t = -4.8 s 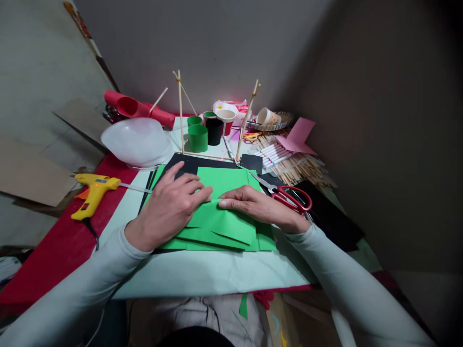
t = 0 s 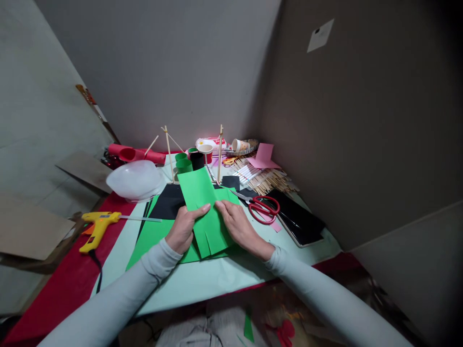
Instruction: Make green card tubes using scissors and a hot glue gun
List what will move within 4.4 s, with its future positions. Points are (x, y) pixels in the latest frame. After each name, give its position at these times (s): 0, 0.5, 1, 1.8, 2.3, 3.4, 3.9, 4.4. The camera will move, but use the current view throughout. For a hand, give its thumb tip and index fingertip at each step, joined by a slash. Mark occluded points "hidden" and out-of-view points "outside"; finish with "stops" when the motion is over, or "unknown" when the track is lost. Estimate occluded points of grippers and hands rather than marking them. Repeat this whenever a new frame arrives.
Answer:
folded green card sheet with slits: (205, 210) (210, 225) (205, 214) (203, 220) (203, 217) (201, 223) hidden hidden
wide green card tube: (184, 166) (184, 166) (184, 166) (184, 166) (183, 165) (175, 187) (179, 187) (189, 185)
left hand: (216, 205)/(213, 201) (219, 216)/(217, 209) (215, 210)/(212, 205) (207, 203)/(208, 200) (198, 201)/(202, 201) (188, 202)/(192, 197) unknown
right hand: (216, 200)/(223, 214) (209, 187)/(213, 183) (213, 184)/(213, 193) (207, 190)/(210, 200) (180, 170)/(179, 164) (192, 197)/(190, 199) (199, 197)/(193, 196) (202, 195)/(200, 194)

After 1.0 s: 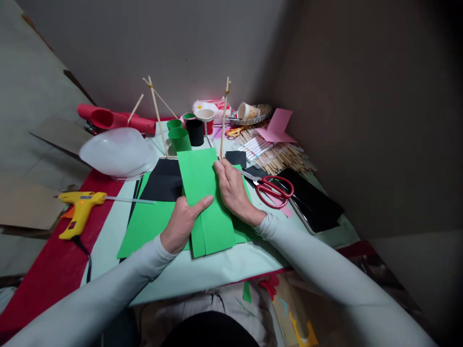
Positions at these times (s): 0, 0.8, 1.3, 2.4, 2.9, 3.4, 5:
folded green card sheet with slits: (205, 198) (204, 204) (204, 201) (201, 208) hidden hidden hidden
wide green card tube: (179, 140) (179, 140) (176, 136) (166, 170) (171, 170) (188, 164) (170, 171)
left hand: (218, 195)/(214, 186) (208, 186)/(209, 180) (197, 183)/(201, 182) (185, 183)/(189, 177) unknown
right hand: (216, 161)/(215, 172) (208, 169)/(211, 180) (173, 142)/(172, 134) (188, 181)/(186, 184) (198, 182)/(190, 180) (202, 177)/(200, 177) (195, 178)/(193, 182)

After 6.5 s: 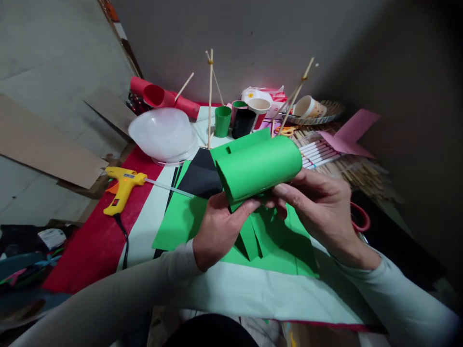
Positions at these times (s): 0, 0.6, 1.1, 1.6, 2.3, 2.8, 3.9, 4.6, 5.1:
folded green card sheet with slits: (262, 220) (262, 222) (260, 221) (252, 204) (259, 212) (264, 217) (256, 251) (235, 247) (250, 238)
wide green card tube: (259, 168) (259, 170) (227, 123) (228, 133) stops
left hand: (261, 200)/(270, 194) (260, 199)/(269, 191) (261, 201)/(259, 195) (258, 190)/(258, 185) (273, 201)/(258, 196) (271, 203)/(261, 200) (241, 217)/(223, 225) (233, 215)/(215, 222) (226, 192)/(204, 198)
right hand: (272, 187)/(271, 191) (269, 185)/(269, 192) (233, 128)/(240, 131) (249, 124)/(243, 129) (280, 180)/(263, 201) (276, 178)/(285, 201) (247, 226)/(265, 236) (255, 235)/(261, 236) (273, 231)/(269, 236)

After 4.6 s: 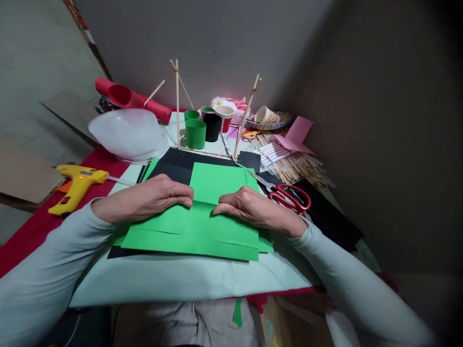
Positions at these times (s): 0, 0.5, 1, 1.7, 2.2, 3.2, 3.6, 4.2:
folded green card sheet with slits: (195, 231) (210, 222) (205, 169) (179, 159) (160, 147) (174, 156) (178, 159) (184, 166)
red-handled scissors: (281, 194) (281, 194) (281, 194) (277, 193) (278, 203) (282, 256) (271, 253) (260, 238)
left hand: (194, 201)/(177, 210) (187, 179)/(165, 186) (213, 176)/(211, 182) (193, 167)/(193, 152) (178, 151)/(178, 140) (196, 166)/(191, 161) (199, 172)/(195, 163) (204, 174)/(200, 154)
right hand: (211, 215)/(223, 222) (228, 211)/(231, 222) (229, 171)/(223, 186) (290, 201)/(283, 197) unknown

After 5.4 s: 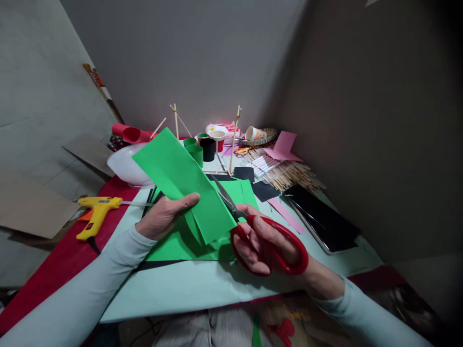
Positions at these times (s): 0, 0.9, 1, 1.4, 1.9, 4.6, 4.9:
folded green card sheet with slits: (185, 183) (193, 185) (194, 188) (194, 190) (198, 193) (195, 199) (192, 191)
red-handled scissors: (252, 227) (247, 224) (247, 224) (256, 227) (248, 205) stops
left hand: (203, 192)/(200, 176) (188, 176)/(187, 174) (187, 176)/(186, 176) (190, 179)/(180, 186) (194, 181)/(190, 174) (188, 181)/(183, 180) (185, 177)/(180, 176)
right hand: (251, 215)/(235, 214) (243, 210)/(231, 210) (243, 215)/(230, 211) (257, 217)/(229, 212) (242, 193)/(225, 206) (246, 210)/(223, 184) (247, 207)/(224, 183)

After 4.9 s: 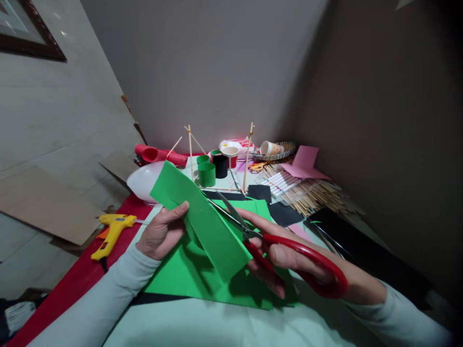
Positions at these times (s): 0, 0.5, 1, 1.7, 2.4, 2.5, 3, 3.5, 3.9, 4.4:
folded green card sheet with slits: (200, 216) (207, 229) (233, 255) (235, 260) (235, 257) (234, 257) (236, 260) (235, 262) (234, 263) (201, 234)
red-handled scissors: (266, 243) (264, 244) (262, 239) (261, 241) (257, 238) (260, 239) (257, 238) (259, 236) (269, 212) (261, 221)
left hand: (192, 201)/(189, 199) (203, 211)/(199, 212) (227, 235)/(231, 227) (233, 241)/(241, 248) (235, 245)/(241, 241) (236, 247)/(241, 241) (236, 250)/(244, 248) (239, 249)/(252, 250) (228, 241)/(231, 223) (213, 209)/(209, 198)
right hand: (261, 247)/(235, 208) (258, 242)/(232, 210) (251, 233)/(227, 211) (248, 230)/(225, 216) (251, 227)/(225, 211) (250, 227)/(225, 210) (247, 225)/(225, 211) (247, 218)/(225, 211) (256, 208)/(253, 193) (260, 223)/(261, 223)

